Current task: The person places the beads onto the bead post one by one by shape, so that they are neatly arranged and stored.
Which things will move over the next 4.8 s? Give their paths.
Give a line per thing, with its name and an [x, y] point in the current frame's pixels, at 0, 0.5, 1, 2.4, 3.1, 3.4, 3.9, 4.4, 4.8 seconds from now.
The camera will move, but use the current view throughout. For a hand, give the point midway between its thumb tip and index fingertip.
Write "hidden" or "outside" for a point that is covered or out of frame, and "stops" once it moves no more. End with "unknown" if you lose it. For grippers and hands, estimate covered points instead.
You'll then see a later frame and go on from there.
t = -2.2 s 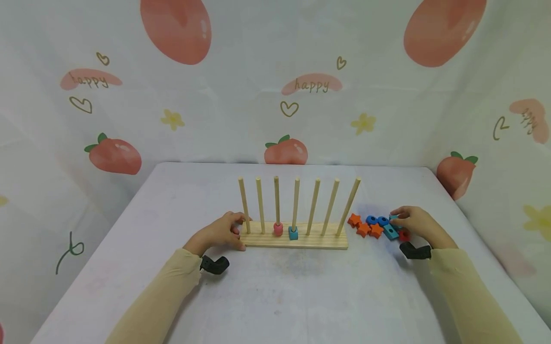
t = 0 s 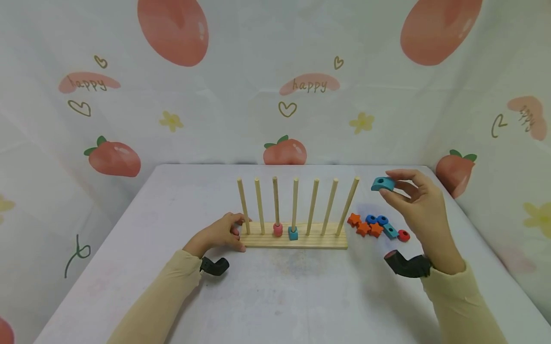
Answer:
teal arch-shaped bead: [383, 183] [369, 182] [354, 182] [336, 185] [327, 185] [324, 187] [327, 189] [321, 194] [320, 194]
right hand: [384, 184] [369, 183] [353, 182] [332, 188] [324, 187] [323, 191] [324, 192] [319, 198] [316, 198]

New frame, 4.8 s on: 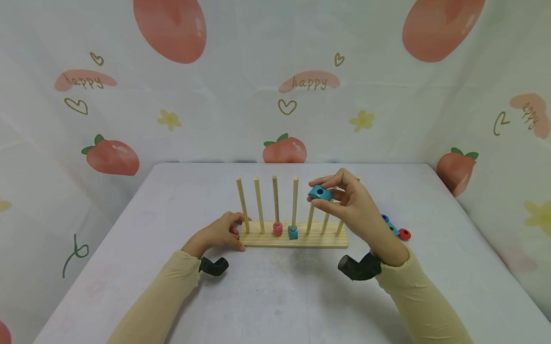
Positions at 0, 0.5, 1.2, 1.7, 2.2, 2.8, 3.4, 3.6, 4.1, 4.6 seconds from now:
teal arch-shaped bead: [320, 193] [315, 192] [313, 190] [312, 183] [303, 172] [300, 168] [297, 175] stops
right hand: [317, 198] [312, 193] [307, 193] [302, 187] [294, 175] [292, 172] [287, 180] stops

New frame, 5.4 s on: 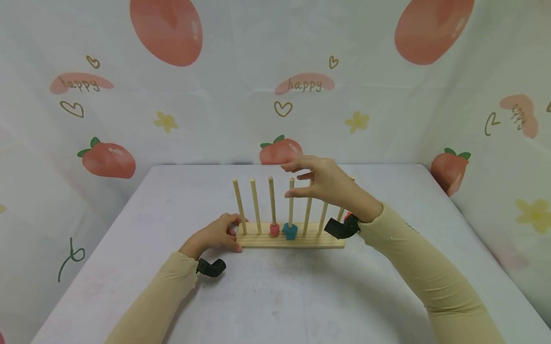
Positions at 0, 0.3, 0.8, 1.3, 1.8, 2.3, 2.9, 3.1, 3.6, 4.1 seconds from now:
right hand: [282, 185] [286, 180] [314, 170] [355, 179] [376, 192] [380, 217] [381, 233] stops

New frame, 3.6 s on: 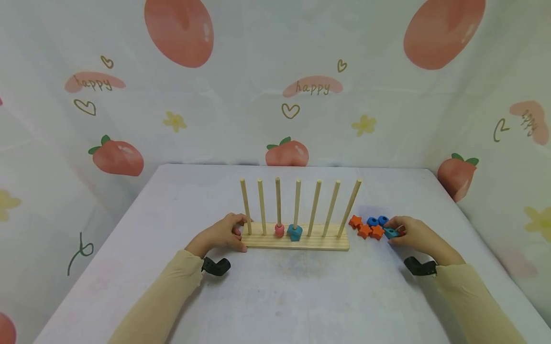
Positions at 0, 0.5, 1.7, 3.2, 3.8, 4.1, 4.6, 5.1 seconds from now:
teal arch-shaped bead: [391, 233] [391, 234] [381, 210] [351, 178] [319, 168] [310, 170] [300, 179] [297, 182]
right hand: [386, 238] [387, 239] [375, 212] [341, 179] [310, 171] [302, 173] [293, 182] [290, 184]

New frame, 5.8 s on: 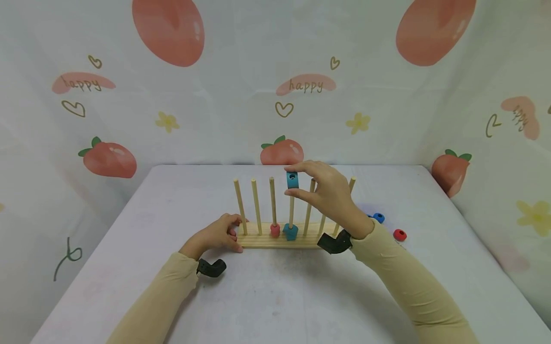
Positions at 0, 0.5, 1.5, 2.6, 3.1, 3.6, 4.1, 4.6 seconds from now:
teal arch-shaped bead: [292, 180] [292, 181] [292, 202] [291, 227] stops
right hand: [284, 183] [284, 184] [284, 185] [322, 172] [374, 182] [380, 200] [394, 219] [395, 235]

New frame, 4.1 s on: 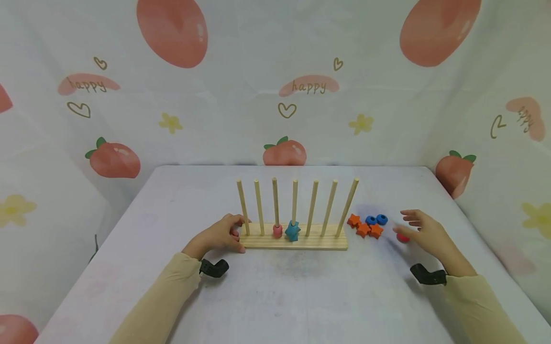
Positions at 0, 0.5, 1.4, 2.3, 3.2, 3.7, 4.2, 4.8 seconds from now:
red round bead: [403, 237] [402, 236] [395, 219] [367, 180] [322, 174] [317, 178] [311, 214] [308, 234]
right hand: [397, 220] [398, 236] [389, 222] [363, 180] [317, 175] [311, 181] [309, 183] [324, 177]

